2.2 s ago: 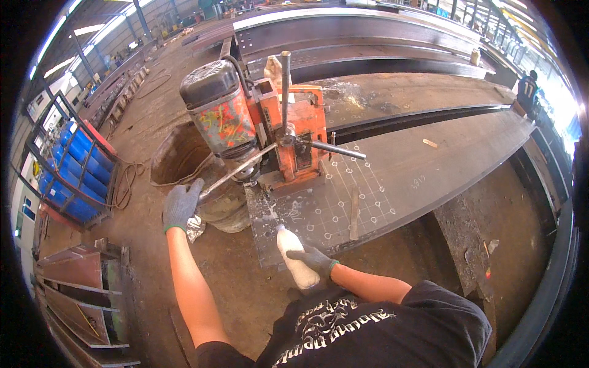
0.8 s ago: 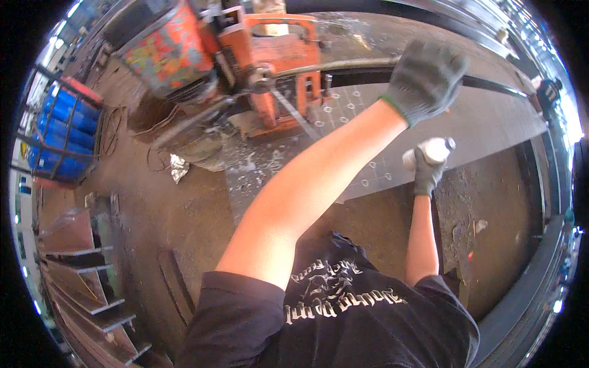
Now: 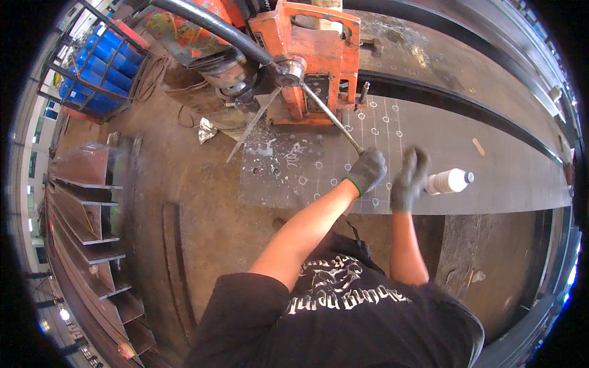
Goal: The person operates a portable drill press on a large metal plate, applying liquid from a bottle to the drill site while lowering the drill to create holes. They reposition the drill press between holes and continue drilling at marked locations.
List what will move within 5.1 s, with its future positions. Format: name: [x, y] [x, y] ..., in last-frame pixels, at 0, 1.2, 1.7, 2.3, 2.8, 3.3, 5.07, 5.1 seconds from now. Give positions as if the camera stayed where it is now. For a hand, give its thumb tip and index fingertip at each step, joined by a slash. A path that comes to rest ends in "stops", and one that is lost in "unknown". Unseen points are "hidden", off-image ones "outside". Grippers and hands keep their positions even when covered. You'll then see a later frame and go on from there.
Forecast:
orange portable drill press: [274, 53] [272, 54] [270, 58] [283, 74] [313, 68] [329, 76] [335, 79] [335, 78]
left hand: [376, 169]/[374, 169] [126, 23]/[124, 21] outside outside outside [166, 44]/[168, 38] [316, 196]/[319, 187] [310, 189]/[312, 179]
right hand: [416, 150]/[417, 144] [377, 122]/[390, 130] [378, 125]/[391, 132] [355, 151]/[368, 162] [399, 117]/[408, 123] [385, 151]/[395, 163] [357, 151]/[360, 152] [357, 150]/[360, 151]

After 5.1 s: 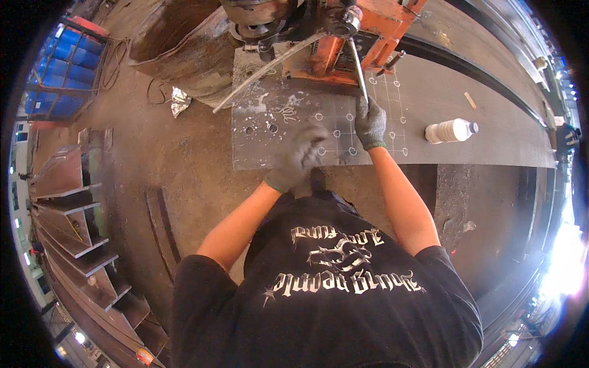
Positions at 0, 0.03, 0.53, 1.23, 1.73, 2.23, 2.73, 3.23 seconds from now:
orange portable drill press: [327, 26] [327, 25] [336, 27] [348, 26] [358, 30] [363, 34] [364, 35] [340, 32]
flat scraper strip: hidden hidden [265, 107] [255, 96] [248, 89] [253, 64] [262, 75] [254, 128]
left hand: [321, 149]/[324, 138] [313, 142]/[315, 131] [250, 132]/[248, 135] [213, 101]/[208, 104] [234, 93]/[236, 90] [239, 72]/[238, 73] [246, 77]/[242, 79] [262, 149]/[256, 153]
right hand: [357, 98]/[357, 99] [357, 97]/[357, 99] [363, 96]/[363, 103] [367, 96]/[368, 105] [371, 98]/[371, 108] [374, 101]/[372, 112] [376, 102]/[375, 114] [365, 100]/[370, 103]

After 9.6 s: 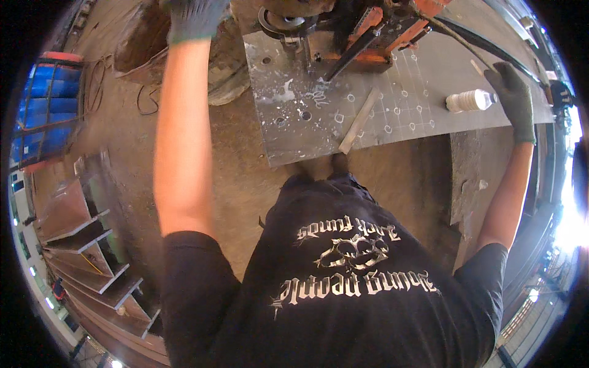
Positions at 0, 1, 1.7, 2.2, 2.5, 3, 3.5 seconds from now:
orange portable drill press: [364, 26] [351, 32] [354, 22] [349, 24] [350, 25] [342, 12] [333, 10]
right hand: [486, 66]/[492, 61] [290, 72]/[284, 93] [375, 96]/[375, 100] [311, 92]/[308, 106] [312, 96]/[312, 106] [387, 84]/[382, 82] outside

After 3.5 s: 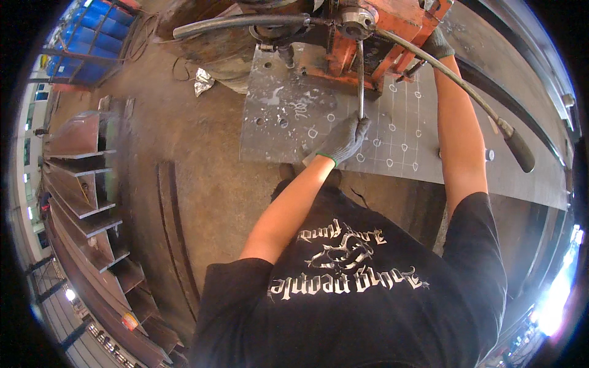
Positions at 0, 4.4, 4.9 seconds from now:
right hand: [428, 30]/[426, 31] [444, 6]/outside [436, 13]/[420, 22]

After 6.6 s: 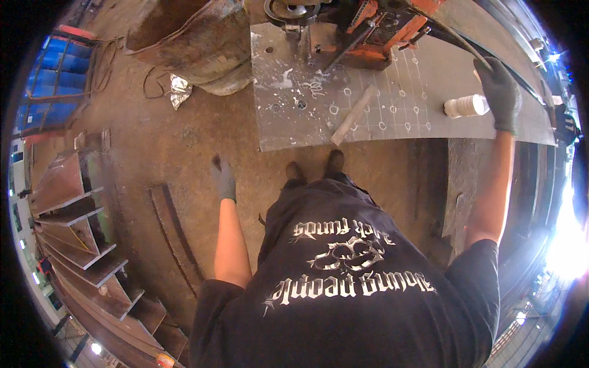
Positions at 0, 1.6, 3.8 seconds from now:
left hand: [226, 156]/[220, 153] [241, 157]/[222, 159] [231, 128]/[223, 126]
right hand: [479, 65]/[484, 62] [446, 80]/[450, 80] unknown

